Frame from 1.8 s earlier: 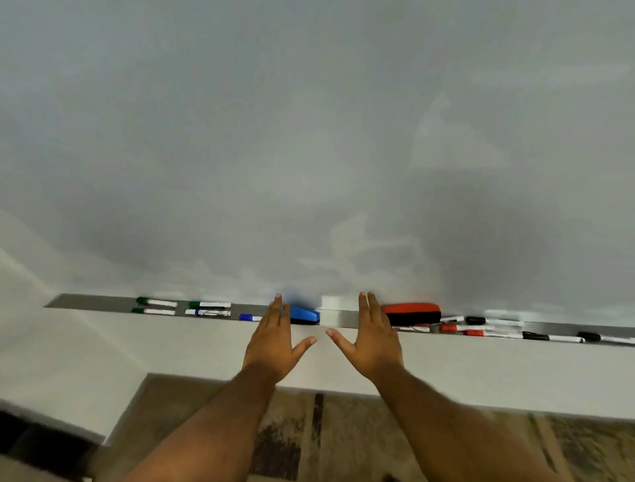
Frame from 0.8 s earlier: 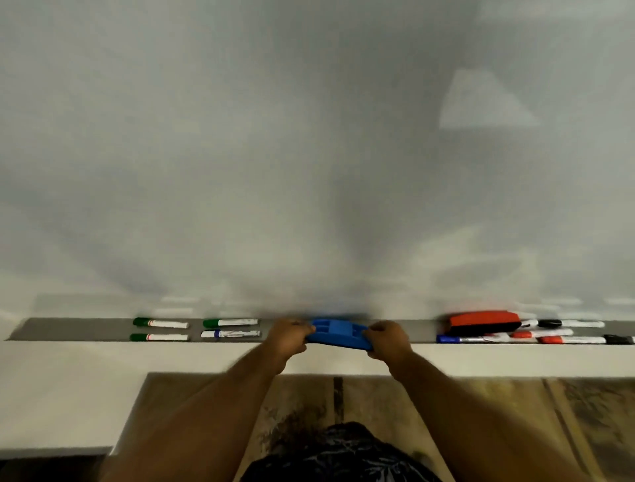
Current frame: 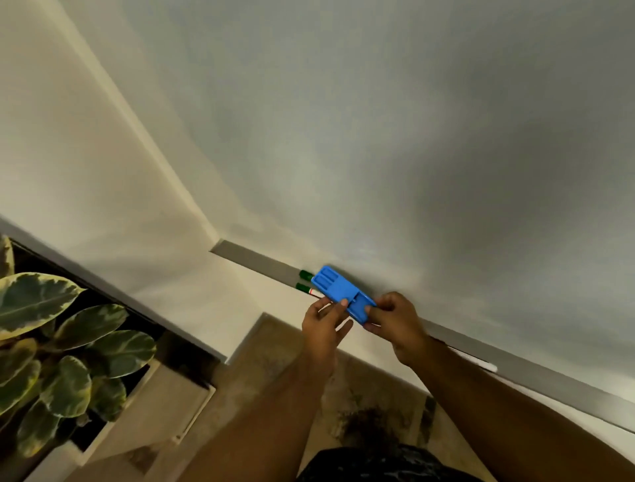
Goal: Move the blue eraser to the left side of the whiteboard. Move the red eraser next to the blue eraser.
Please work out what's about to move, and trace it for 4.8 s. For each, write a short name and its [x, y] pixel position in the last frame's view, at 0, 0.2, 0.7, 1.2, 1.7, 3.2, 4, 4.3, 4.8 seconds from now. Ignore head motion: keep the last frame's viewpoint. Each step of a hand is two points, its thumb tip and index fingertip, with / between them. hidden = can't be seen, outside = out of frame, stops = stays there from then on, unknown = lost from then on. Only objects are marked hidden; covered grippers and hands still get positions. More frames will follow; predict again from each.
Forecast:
blue eraser: [343, 292] [304, 278] [239, 255] [232, 252] stops
red eraser: outside outside outside outside outside outside [627, 400] [497, 355] [302, 286]
left hand: [345, 302]/[336, 302] [305, 285]/[298, 287] [244, 253]/[240, 258] [262, 265]/[252, 267] [394, 340]/[394, 346] [607, 404]/[603, 408] [581, 389]/[579, 377] [459, 337]/[463, 329] [277, 280]/[277, 284]
right hand: [367, 311]/[373, 306] [344, 300]/[345, 291] [389, 327]/[386, 326] [419, 318]/[414, 316] [457, 337]/[454, 337] outside [578, 397]/[614, 395] [532, 368]/[547, 367] [322, 303]/[322, 294]

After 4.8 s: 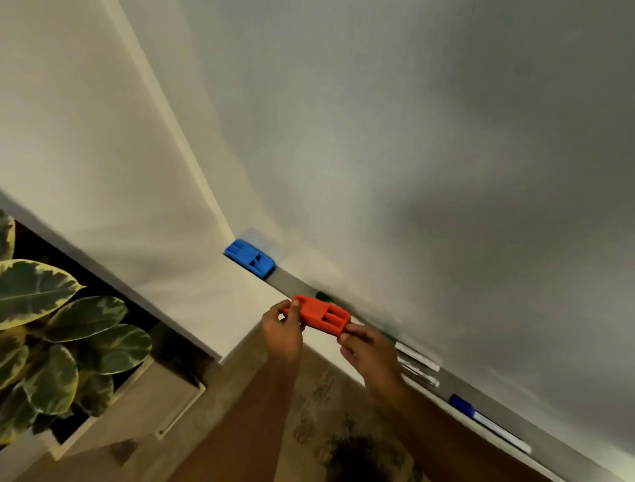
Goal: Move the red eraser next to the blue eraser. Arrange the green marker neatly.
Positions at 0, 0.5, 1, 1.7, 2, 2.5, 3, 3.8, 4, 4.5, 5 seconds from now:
red eraser: [320, 315] [292, 282] [281, 274] [283, 280] stops
green marker: [328, 320] [328, 320] [328, 320] [328, 320] [328, 320] [341, 329] [363, 326] [432, 370] [464, 390] [512, 436] outside
green marker: [415, 355] [415, 355] [415, 355] [415, 355] [415, 355] [415, 355] [413, 358] [491, 401] [519, 411] [569, 443] outside
left hand: [295, 304]/[294, 307] [278, 275]/[275, 268] [309, 289]/[306, 278] [393, 365]/[395, 354] [384, 354]/[384, 345] [340, 332]/[361, 328] [369, 333]/[381, 326] [433, 371]/[447, 370] [462, 391]/[480, 389] [530, 436]/[546, 432] outside
right hand: [342, 340]/[343, 330] [296, 298]/[296, 292] [326, 327]/[327, 312] [447, 389]/[440, 384] [454, 392]/[449, 392] [435, 383]/[428, 359] [433, 379]/[430, 368] [503, 427]/[502, 413] [533, 437]/[530, 422] [595, 477]/[593, 460] outside

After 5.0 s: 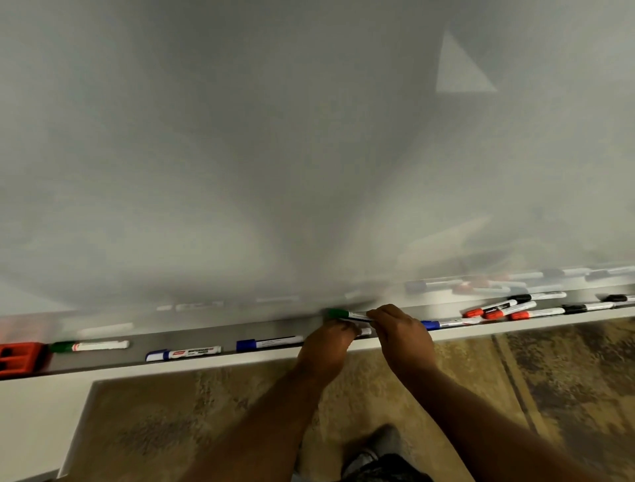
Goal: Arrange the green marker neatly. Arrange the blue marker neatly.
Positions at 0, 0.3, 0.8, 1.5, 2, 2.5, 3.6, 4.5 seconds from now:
green marker: [90, 346] [90, 346] [90, 346] [96, 344] [185, 342] [223, 335] [336, 320] [328, 322]
green marker: [359, 331] [354, 333] [329, 339] stops
green marker: [351, 316] [351, 317] [328, 330] stops
blue marker: [270, 343] [270, 343] [270, 343] [270, 343] [270, 343] [270, 343] [270, 343] [254, 346]
left hand: [350, 341]/[357, 326] [331, 340]/[343, 328] [266, 336]/[274, 330] [84, 361]/[101, 341] [166, 357]/[177, 343] [192, 337]/[195, 329] [296, 338]/[298, 321] [211, 361]/[227, 344]
right hand: [378, 327]/[371, 316] [371, 332]/[364, 320] [346, 339]/[336, 322] [211, 351]/[209, 338] [188, 350]/[190, 336] [252, 333]/[250, 327] [367, 324]/[364, 313] [278, 348]/[268, 338]

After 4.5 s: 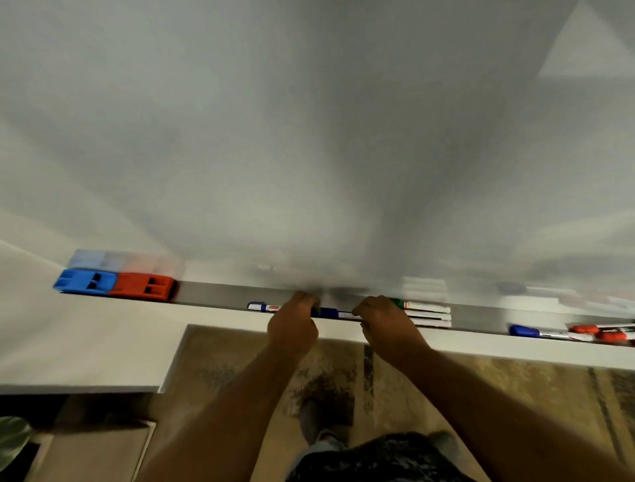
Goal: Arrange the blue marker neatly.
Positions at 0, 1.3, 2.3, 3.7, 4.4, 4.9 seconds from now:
blue marker with white-tipped cap: [268, 308] [297, 311] [322, 312] stops
blue marker: [339, 314] [299, 304] [322, 306] stops
blue marker: [551, 334] [551, 334] [532, 334] [431, 313] [318, 298] [320, 299]
left hand: [301, 319]/[316, 307] [292, 312]/[289, 293] [472, 331]/[478, 322] [424, 320]/[427, 307] [290, 306]/[289, 287] [296, 301]/[297, 292]
right hand: [361, 320]/[352, 309] [316, 316]/[308, 300] [531, 339]/[523, 321] [472, 316]/[469, 310] [345, 309]/[347, 292] [342, 312]/[345, 298]

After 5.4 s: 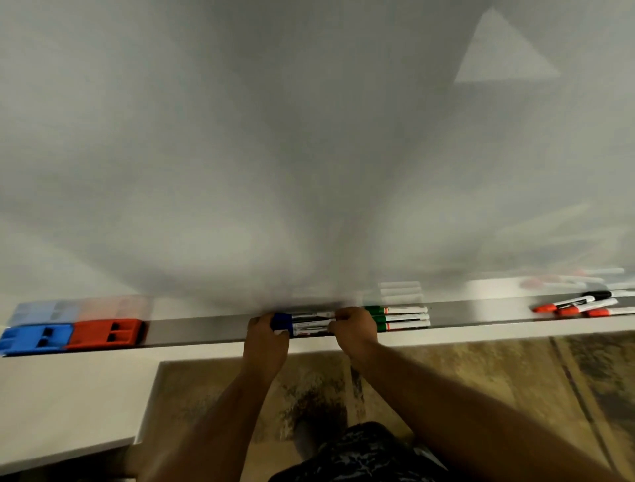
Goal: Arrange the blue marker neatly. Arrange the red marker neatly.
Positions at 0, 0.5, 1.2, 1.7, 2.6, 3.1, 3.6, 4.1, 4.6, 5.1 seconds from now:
blue marker with white-tipped cap: [308, 331] [310, 331] [322, 330] [316, 331] stops
blue marker: [306, 324] [310, 323] [324, 322] [317, 323] stops
blue marker: [304, 317] [310, 315] [323, 315] stops
red marker: [564, 304] [564, 304] [564, 304] [564, 304] [565, 306] [556, 302] [498, 316] [477, 320] [493, 319] [499, 320]
red marker: [587, 306] [587, 306] [587, 306] [587, 306] [587, 306] [586, 308] [542, 305] [480, 310] [492, 311] [502, 313]
left hand: [286, 333]/[283, 317] [297, 335]/[294, 317] [320, 341]/[312, 317] [403, 335]/[406, 316] [562, 307]/[557, 299] [550, 308]/[546, 302] [483, 316]/[483, 314] [475, 318]/[468, 305] [474, 318]/[467, 305] [485, 321]/[482, 316]
right hand: [333, 328]/[330, 320] [337, 330]/[337, 321] [348, 331]/[344, 318] [424, 319]/[419, 311] [617, 312]/[600, 304] [594, 307]/[575, 301] [554, 312]/[544, 303] [491, 326]/[490, 317] [528, 314]/[522, 313] [531, 313]/[522, 309]

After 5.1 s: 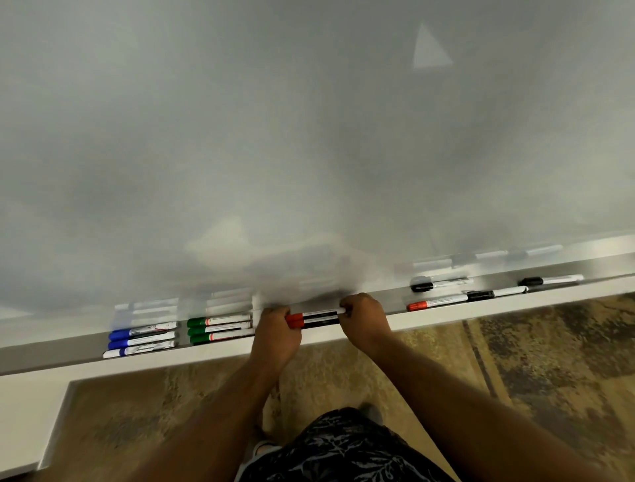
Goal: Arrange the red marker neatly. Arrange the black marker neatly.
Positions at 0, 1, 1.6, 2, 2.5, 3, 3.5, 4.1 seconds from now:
red marker: [438, 302] [423, 306] [355, 304] [312, 308] stops
black marker: [497, 293] [497, 293] [497, 293] [497, 293] [497, 293] [497, 293] [497, 293] [482, 297]
left hand: [296, 326]/[297, 320] [398, 316]/[393, 302] [330, 308]/[332, 303] [290, 316]/[286, 307] [283, 319]/[281, 301] [291, 319]/[291, 308] [316, 329]/[303, 307] [443, 292]/[441, 285]
right hand: [344, 313]/[342, 309] [435, 304]/[423, 300] [375, 301]/[378, 295] [340, 305]/[340, 298] [342, 308]/[338, 302] [335, 316]/[330, 310] [359, 317]/[355, 309] [499, 296]/[486, 291]

